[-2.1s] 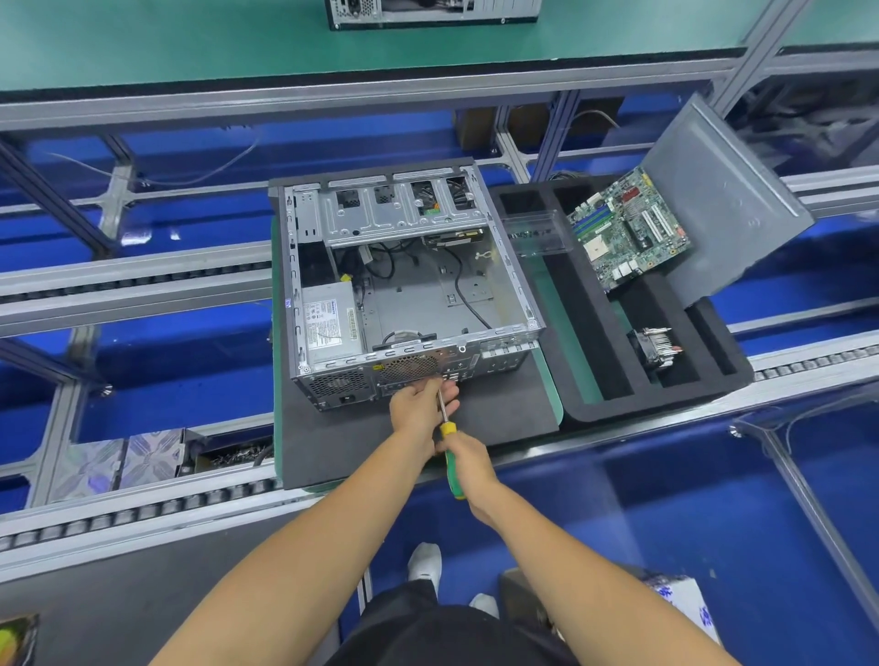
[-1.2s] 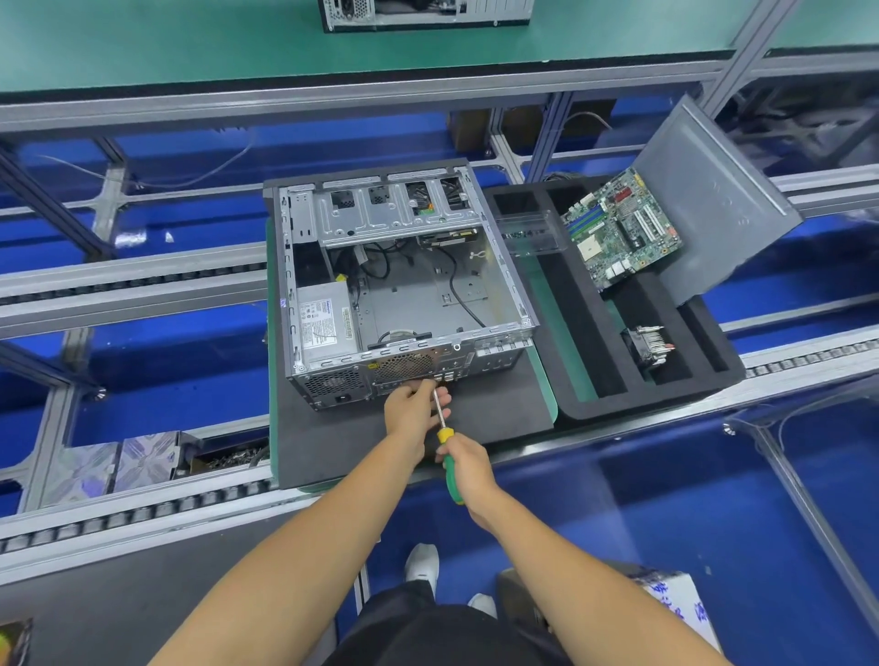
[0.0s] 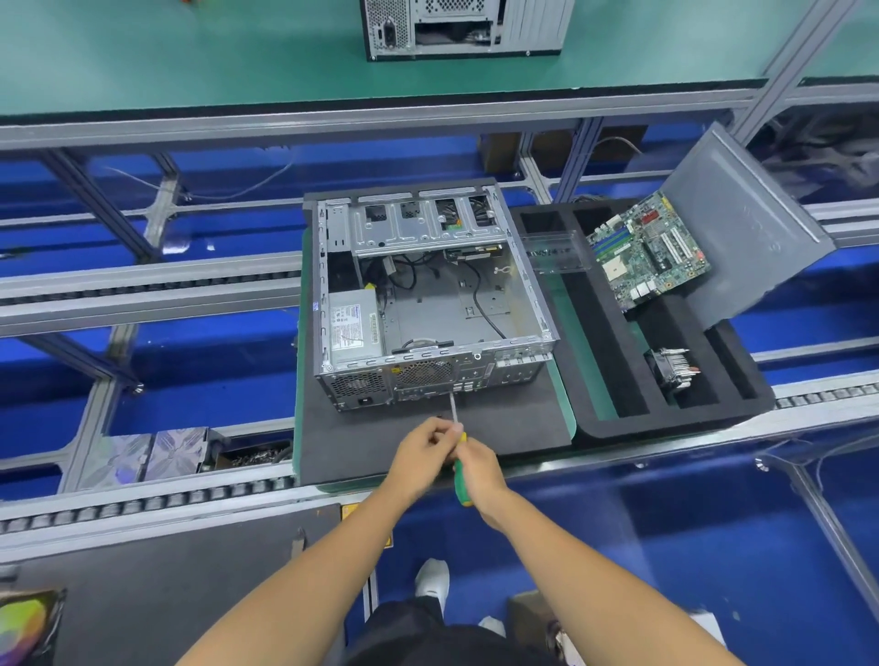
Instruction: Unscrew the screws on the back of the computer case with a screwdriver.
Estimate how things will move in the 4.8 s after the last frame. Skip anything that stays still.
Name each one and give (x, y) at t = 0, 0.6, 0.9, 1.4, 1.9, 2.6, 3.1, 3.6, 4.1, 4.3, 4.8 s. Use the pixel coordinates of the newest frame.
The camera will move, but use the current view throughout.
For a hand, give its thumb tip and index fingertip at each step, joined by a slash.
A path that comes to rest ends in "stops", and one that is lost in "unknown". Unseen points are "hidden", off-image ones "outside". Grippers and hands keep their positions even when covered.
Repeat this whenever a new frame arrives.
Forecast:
green and yellow screwdriver: (459, 442) (425, 445) (406, 430) (390, 431) (390, 432) (390, 432) (400, 427) (400, 436) (406, 430) (405, 429) (408, 436)
left hand: (457, 429)/(460, 435) (427, 432)/(434, 433) (411, 426)/(418, 429) (396, 417)/(395, 385) (389, 425)/(389, 387) (394, 418)/(391, 380) (402, 419)/(396, 379) (400, 402)/(399, 381) (422, 413)/(401, 419) (417, 415)/(403, 422) (416, 411)/(416, 411)
right hand: (454, 444)/(439, 458) (435, 419)/(449, 411) (433, 367)/(409, 327) (413, 365)/(399, 345) (417, 369)/(407, 358) (416, 367)/(410, 354) (417, 367)/(415, 356) (414, 367)/(404, 352) stops

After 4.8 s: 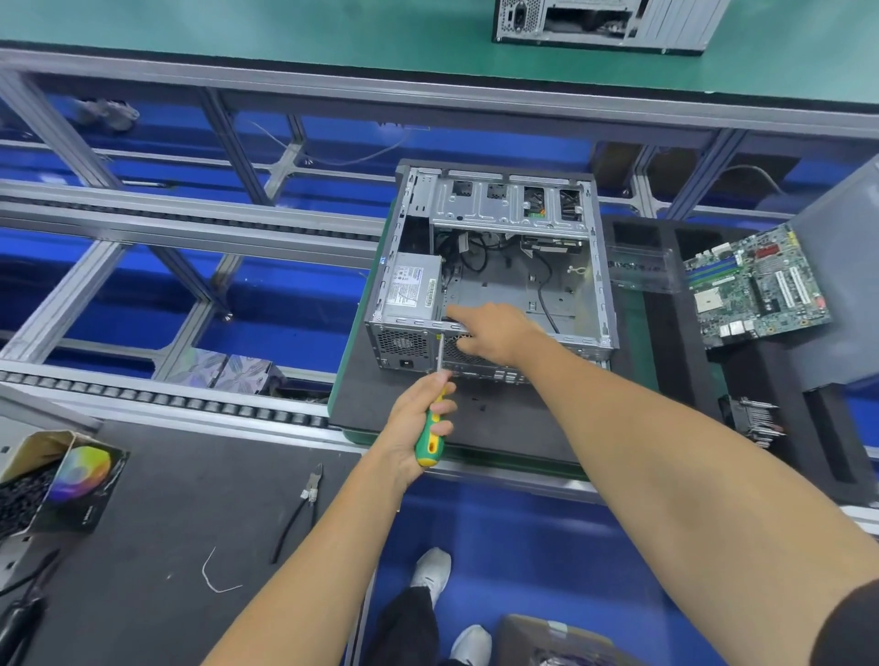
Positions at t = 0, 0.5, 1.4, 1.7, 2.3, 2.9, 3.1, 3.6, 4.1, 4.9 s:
left hand: (448, 377)/(450, 379) (458, 379)/(433, 395) (439, 366)/(446, 397) (457, 392)/(430, 386) (441, 381)/(453, 393) (446, 387)/(437, 403) (442, 383)/(433, 401) (442, 383)/(450, 400) (448, 389)/(431, 407) (442, 382)/(444, 399)

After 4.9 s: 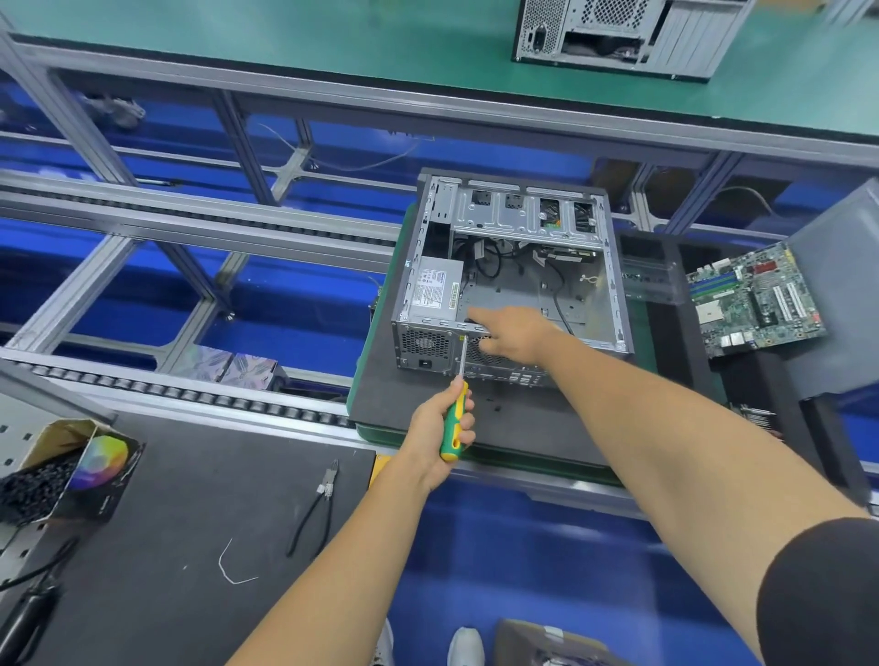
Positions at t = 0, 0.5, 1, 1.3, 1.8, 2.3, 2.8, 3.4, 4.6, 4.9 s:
left hand: (467, 380)/(467, 396) (462, 384)/(452, 402) (469, 394)/(442, 403) (466, 386)/(460, 406) (451, 378)/(463, 399) (466, 393)/(460, 406) (462, 393)/(479, 407) (471, 387)/(459, 405) (462, 398)/(459, 407) (464, 393)/(487, 394)

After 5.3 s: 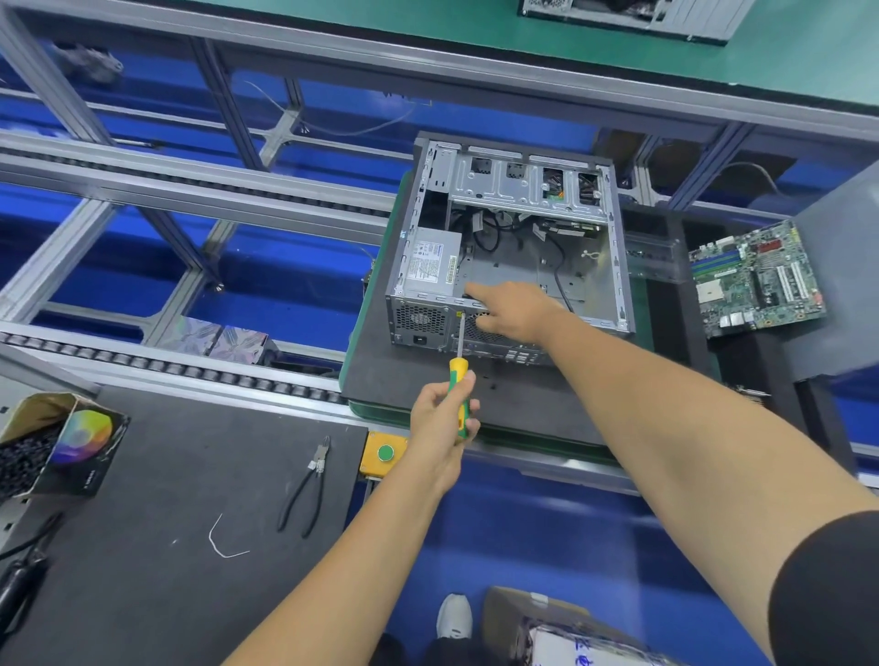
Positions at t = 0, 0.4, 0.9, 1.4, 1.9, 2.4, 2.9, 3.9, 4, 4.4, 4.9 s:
left hand: (475, 375)/(462, 390) (454, 369)/(469, 380) (443, 371)/(468, 389) (460, 371)/(465, 386) (463, 370)/(449, 383) (472, 368)/(452, 381) (441, 357)/(469, 378) (445, 352)/(466, 382) (441, 351)/(469, 376) (467, 341)/(476, 351) (466, 323)/(464, 326)

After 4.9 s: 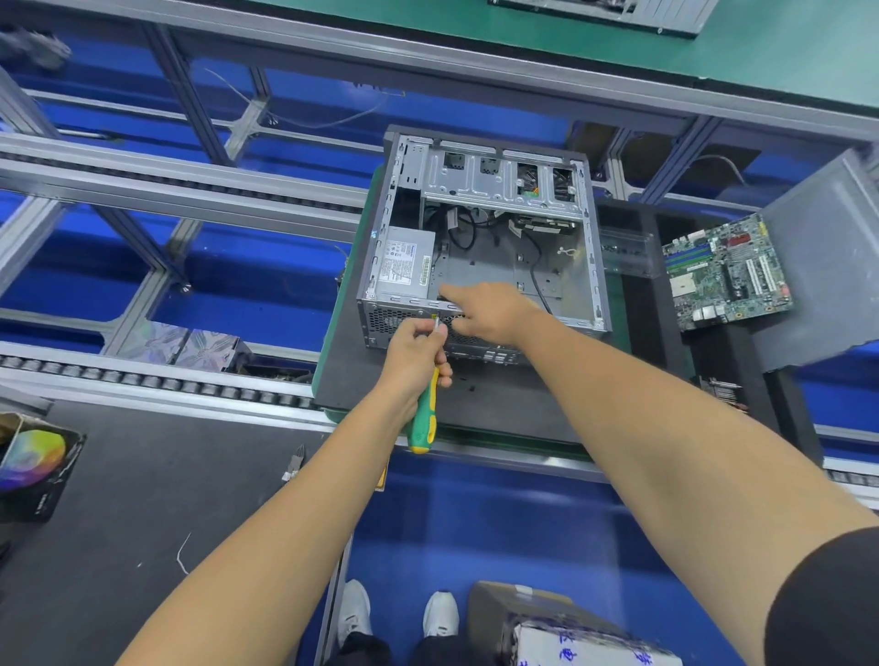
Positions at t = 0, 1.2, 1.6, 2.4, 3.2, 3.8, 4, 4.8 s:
green and yellow screwdriver: (430, 386) (404, 414) (393, 412) (392, 373) (411, 383) (415, 381) (416, 380) (424, 383)
left hand: (441, 326)/(439, 329) (453, 374)/(446, 382) (456, 379)/(443, 371) (405, 348)/(403, 368) (422, 365)/(430, 364) (422, 366)/(429, 364) (424, 366)/(431, 365) (429, 362)/(433, 373)

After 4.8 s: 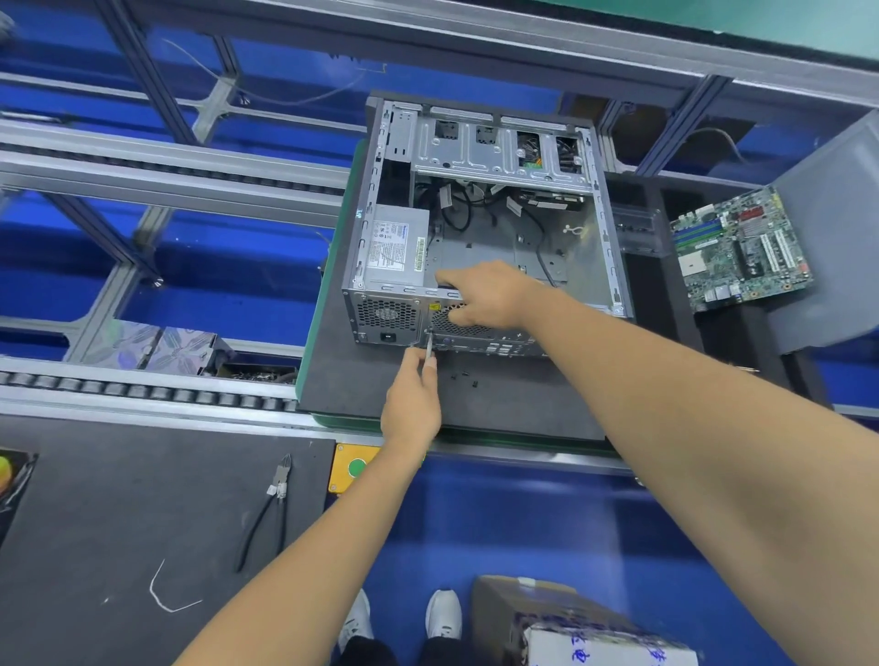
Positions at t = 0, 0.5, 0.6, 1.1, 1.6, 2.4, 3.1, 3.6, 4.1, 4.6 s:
green and yellow screwdriver: (422, 382) (429, 396) (430, 403) (434, 395) (428, 394) (424, 394) (429, 395) (431, 397) (424, 394) (423, 394)
left hand: (427, 358)/(432, 370) (442, 351)/(448, 374) (460, 378)/(434, 373) (448, 381)/(438, 363) (442, 385)/(423, 394) (440, 381)/(416, 403) (444, 383)/(422, 400) (418, 377)/(449, 399) (438, 383)/(423, 396) (434, 382)/(425, 394)

